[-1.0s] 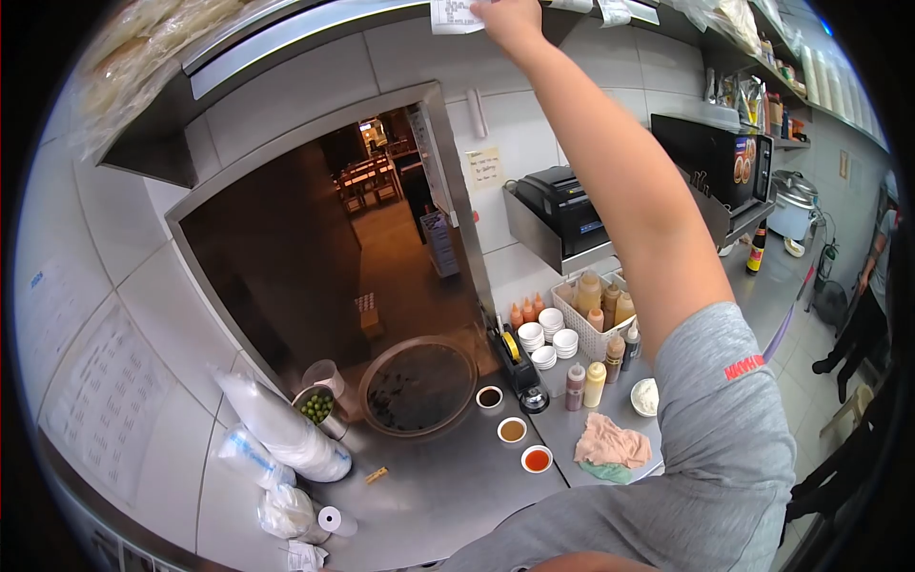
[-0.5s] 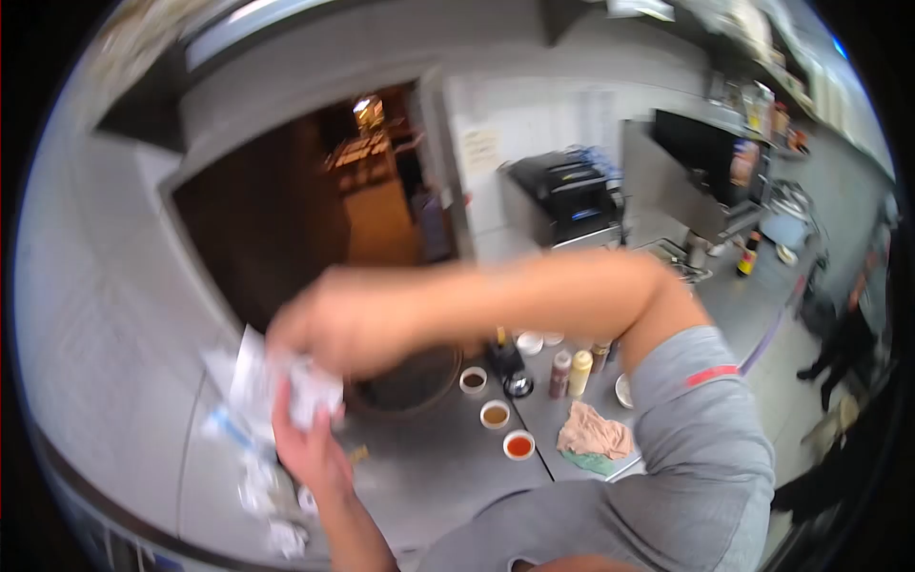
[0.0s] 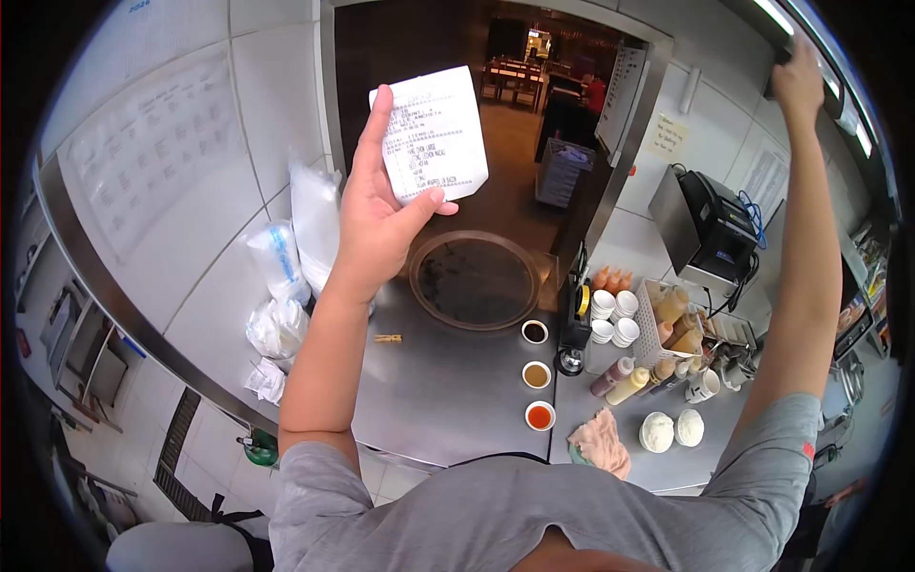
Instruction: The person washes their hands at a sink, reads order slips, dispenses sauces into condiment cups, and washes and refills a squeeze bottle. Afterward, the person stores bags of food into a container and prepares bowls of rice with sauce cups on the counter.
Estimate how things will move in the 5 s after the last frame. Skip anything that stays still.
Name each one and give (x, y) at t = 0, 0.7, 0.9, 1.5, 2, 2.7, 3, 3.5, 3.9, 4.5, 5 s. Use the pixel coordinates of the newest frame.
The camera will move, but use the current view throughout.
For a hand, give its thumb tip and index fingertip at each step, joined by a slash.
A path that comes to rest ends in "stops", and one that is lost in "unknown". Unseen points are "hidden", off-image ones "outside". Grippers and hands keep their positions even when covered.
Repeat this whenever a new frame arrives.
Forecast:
large white printed order slip: (432, 136) outside outside outside outside outside outside hidden hidden hidden hidden
small white order slip: (849, 114) (849, 114) (849, 114) hidden (753, 8) outside outside hidden hidden hidden hidden

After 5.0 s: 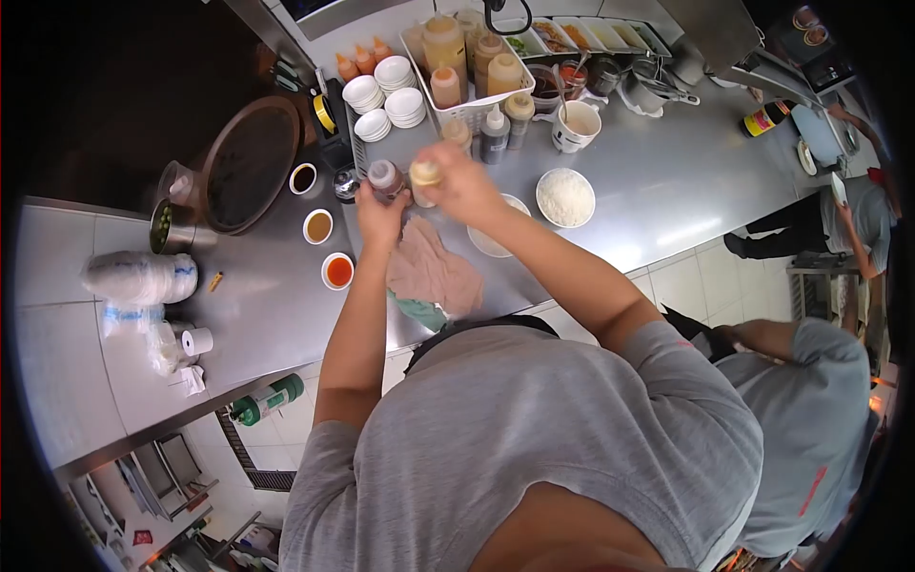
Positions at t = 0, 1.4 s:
pale yellow squeeze bottle: (425, 179) (297, 541)
left hand: (409, 195)/(373, 176) (300, 551)/(288, 552)
right hand: (425, 188)/(426, 158) (286, 483)/(277, 475)

